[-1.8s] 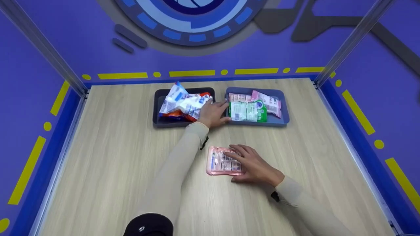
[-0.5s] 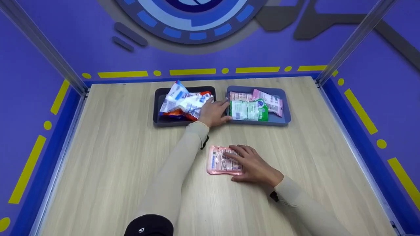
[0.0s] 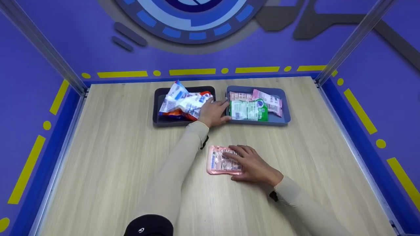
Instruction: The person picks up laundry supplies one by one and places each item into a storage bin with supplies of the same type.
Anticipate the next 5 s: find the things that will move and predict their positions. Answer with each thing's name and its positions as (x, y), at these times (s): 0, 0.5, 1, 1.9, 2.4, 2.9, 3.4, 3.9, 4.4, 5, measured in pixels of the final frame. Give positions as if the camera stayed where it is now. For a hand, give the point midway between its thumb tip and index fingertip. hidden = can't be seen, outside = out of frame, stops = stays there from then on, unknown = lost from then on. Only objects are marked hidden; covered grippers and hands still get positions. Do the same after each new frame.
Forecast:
pink laundry supply packet: (226, 161) (226, 161) (226, 160) (227, 161) (227, 160) (228, 160) (229, 160) (232, 158) stops
right hand: (230, 168) (230, 167) (230, 167) (231, 167) (232, 166) (233, 166) (234, 166) (238, 166) (239, 165) (240, 163)

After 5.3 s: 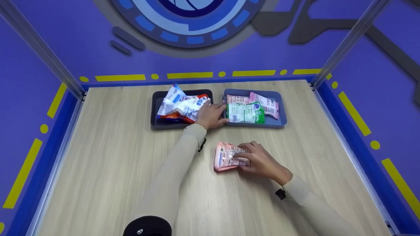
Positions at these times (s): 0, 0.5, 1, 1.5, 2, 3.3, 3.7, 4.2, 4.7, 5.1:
pink laundry supply packet: (233, 157) (234, 154) (237, 150) (240, 147) (242, 144) (249, 133) (252, 128) (254, 122) (256, 118) (259, 114)
right hand: (239, 164) (241, 161) (243, 158) (246, 155) (248, 152) (255, 141) (258, 136) (261, 130) (262, 125) (264, 122)

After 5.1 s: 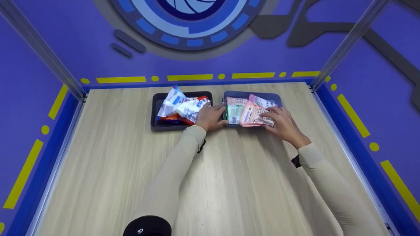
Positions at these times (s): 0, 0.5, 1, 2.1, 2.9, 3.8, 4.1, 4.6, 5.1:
right hand: (263, 123) (265, 120) (266, 118) (263, 117) (262, 113) stops

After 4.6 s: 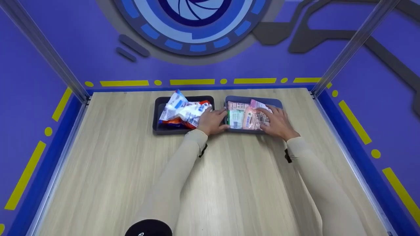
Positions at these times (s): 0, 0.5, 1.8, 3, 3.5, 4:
right hand: (260, 119) (261, 119) (261, 124) (263, 139) (265, 145) (266, 147)

